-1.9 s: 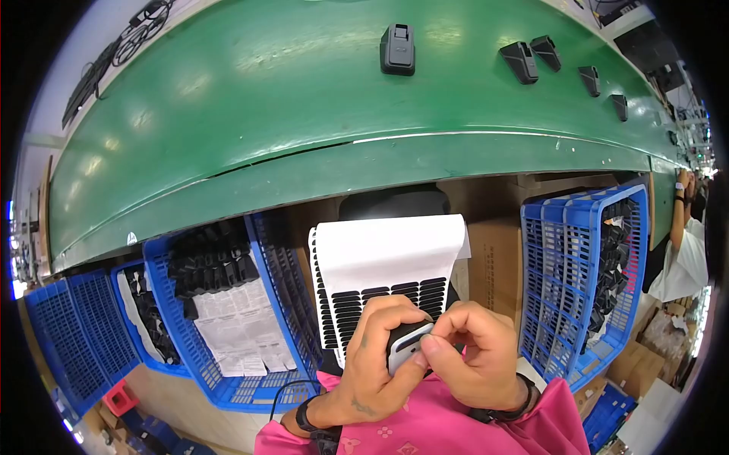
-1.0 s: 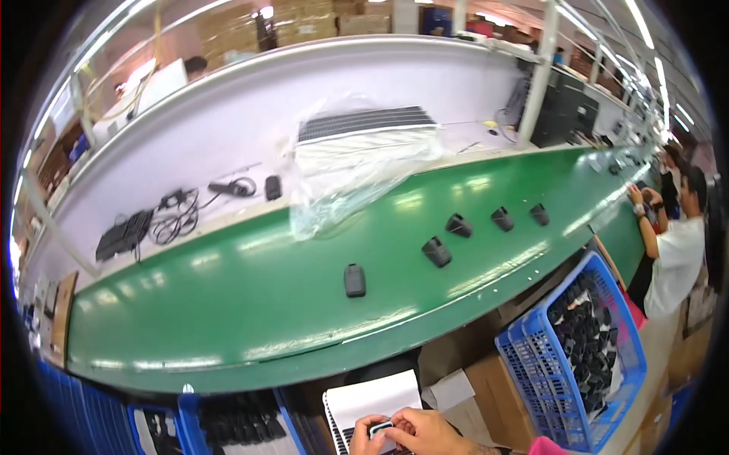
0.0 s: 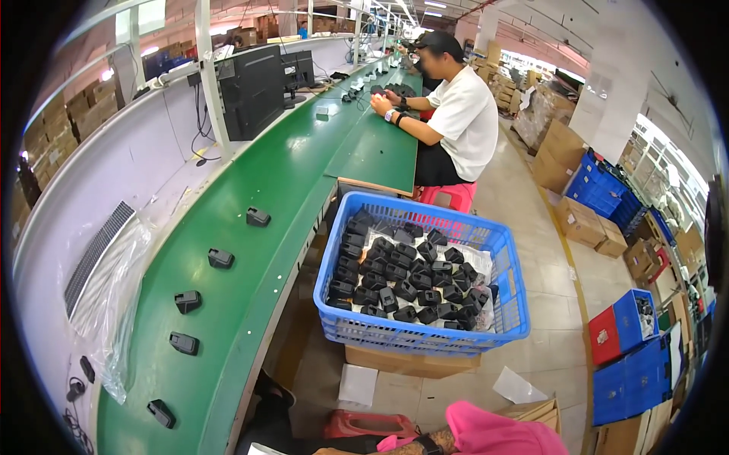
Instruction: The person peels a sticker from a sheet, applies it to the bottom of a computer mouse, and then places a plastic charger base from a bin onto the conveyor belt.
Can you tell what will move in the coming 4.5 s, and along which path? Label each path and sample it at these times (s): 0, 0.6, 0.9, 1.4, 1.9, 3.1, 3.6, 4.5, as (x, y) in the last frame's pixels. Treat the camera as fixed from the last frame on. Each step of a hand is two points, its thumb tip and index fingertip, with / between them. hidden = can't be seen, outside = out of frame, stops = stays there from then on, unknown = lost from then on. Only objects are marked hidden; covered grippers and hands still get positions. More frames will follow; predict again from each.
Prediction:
right hand: outside outside outside outside outside (384, 344)/(407, 314) outside (396, 322)/(405, 309)

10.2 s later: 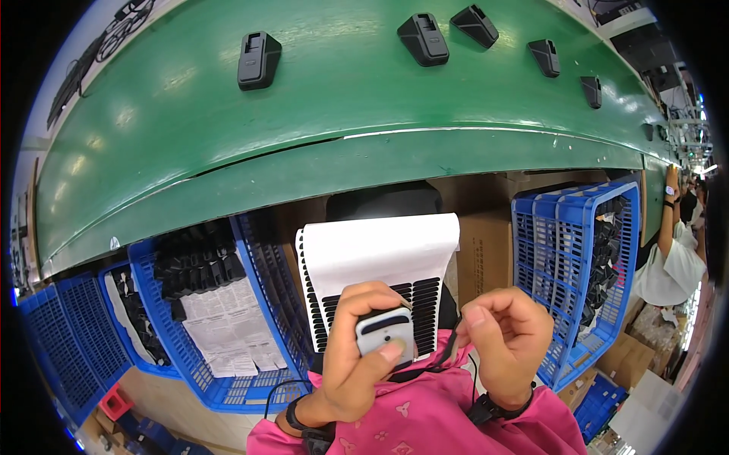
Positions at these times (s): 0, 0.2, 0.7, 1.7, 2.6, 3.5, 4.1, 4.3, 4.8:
black charger base with grey underside: (385, 337) (392, 337) (397, 323) (204, 304) hidden hidden hidden hidden hidden
black charger base with grey underside: (257, 61) (257, 61) (257, 61) (257, 61) (225, 63) hidden hidden hidden (461, 314)
white sheets of black stickers: (376, 281) (376, 281) (376, 281) (360, 294) (375, 294) (495, 287) stops
black sticker strip: (385, 324) (394, 325) (386, 299) hidden hidden hidden hidden hidden hidden
black sticker strip: hidden hidden hidden hidden hidden hidden (440, 266) (440, 259) (443, 251)
left hand: (395, 347)/(393, 301) (402, 351)/(404, 301) (388, 325)/(379, 277) (202, 309)/(192, 314) (265, 56)/(236, 44) (397, 282)/(387, 237) (425, 338)/(431, 277) (428, 326)/(431, 266) (455, 314)/(445, 251)
right hand: (467, 315)/(468, 312) (446, 323)/(451, 317) (405, 364)/(414, 305) (435, 260)/(432, 249) (431, 284)/(433, 283) (419, 284)/(430, 272) (452, 281)/(450, 275) (455, 275)/(450, 261) (458, 265)/(449, 257)

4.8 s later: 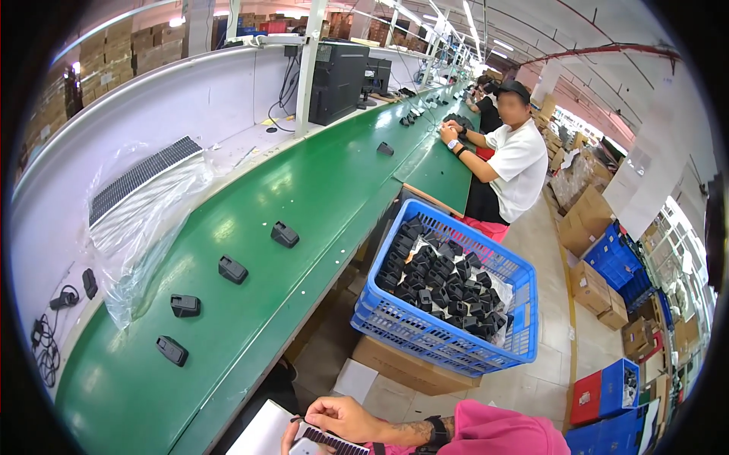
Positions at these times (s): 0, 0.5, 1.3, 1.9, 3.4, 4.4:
black charger base with grey underside: (305, 448) (282, 445) outside outside outside outside
black sticker strip: (297, 420) (300, 433) outside stops
left hand: (322, 446)/(291, 422) (286, 448)/(275, 425) outside/(299, 443) outside/(300, 444) outside/(301, 443) outside/(294, 445)
right hand: (311, 419)/(307, 418) (311, 397)/(310, 397) (316, 454)/(318, 449) outside/(317, 454) outside/(316, 452) outside/(314, 450)

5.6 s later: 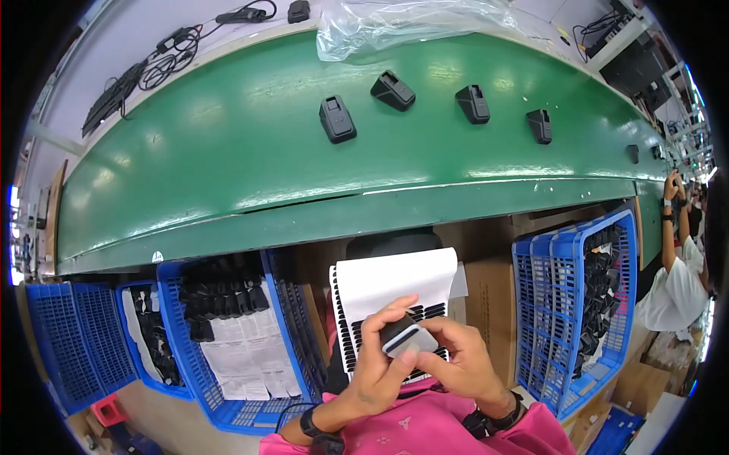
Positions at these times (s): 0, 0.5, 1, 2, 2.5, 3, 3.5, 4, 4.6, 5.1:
black charger base with grey underside: (408, 339) (309, 331) (328, 314) (389, 355) (400, 348) (410, 349) (411, 348) (409, 348) (408, 345) (405, 338)
black sticker strip: (401, 340) (288, 347) hidden hidden hidden hidden hidden hidden hidden hidden
black sticker strip: hidden hidden hidden (420, 325) (416, 344) (413, 348) (413, 347) (410, 346) (408, 343) (403, 333)
left hand: (417, 351)/(398, 307) (330, 348)/(318, 312) (342, 318)/(331, 295) (404, 372)/(407, 325) (415, 354)/(406, 318) (422, 356)/(413, 321) (423, 356)/(414, 321) (423, 355)/(412, 321) (424, 353)/(408, 321) (414, 343)/(406, 313)
right hand: (416, 360)/(419, 327) (427, 325)/(437, 305) (406, 320)/(418, 308) (441, 326)/(440, 322) (440, 344)/(445, 341) (431, 350)/(436, 345) (429, 350)/(437, 345) (430, 346)/(435, 345) (426, 343)/(434, 340) (424, 330)/(431, 327)

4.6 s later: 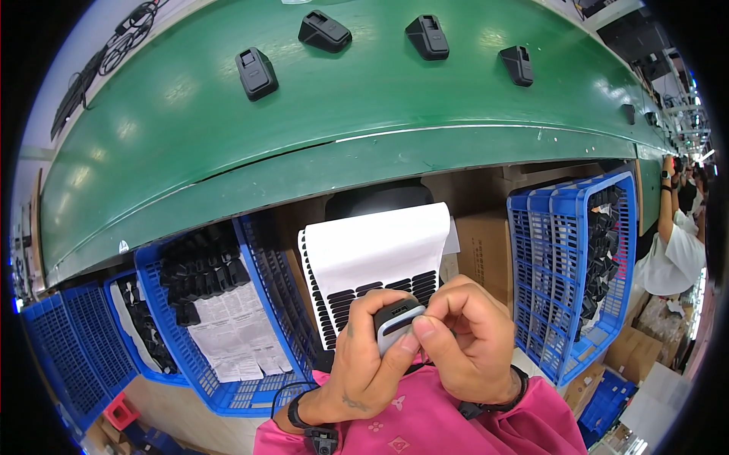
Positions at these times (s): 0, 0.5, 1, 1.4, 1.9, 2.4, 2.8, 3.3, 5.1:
black charger base with grey underside: (399, 325) (395, 316) (373, 310) (243, 277) (206, 310) (194, 309) hidden hidden hidden
black charger base with grey underside: (256, 74) (256, 74) (256, 74) (256, 74) (256, 74) (256, 74) (256, 74) (437, 32) hidden
black charger base: (325, 32) (325, 32) (325, 32) (325, 32) (325, 32) (325, 32) (325, 32) (455, 43) (508, 47)
black charger base: (427, 38) (427, 38) (427, 38) (427, 38) (427, 38) (427, 38) (427, 38) (488, 39) (527, 59)
white sheets of black stickers: (372, 276) (372, 276) (372, 276) (355, 301) (377, 288) (382, 287) (369, 285) (373, 285) (415, 218)
black sticker strip: (399, 324) (393, 310) (371, 294) hidden hidden hidden hidden hidden hidden
left hand: (419, 335)/(397, 295) (407, 322)/(395, 285) (380, 315)/(378, 279) (251, 291)/(227, 268) (219, 308)/(203, 315) (204, 304)/(193, 308) (301, 72)/(257, 39) (464, 79)/(435, 28) (375, 247)/(362, 202)
right hand: (420, 323)/(430, 318) (417, 306)/(426, 302) (401, 288)/(395, 284) (380, 266)/(378, 252) (407, 255)/(405, 246) (443, 255)/(459, 236) (406, 278)/(411, 265) (411, 278)/(415, 266) (444, 250)/(443, 249)

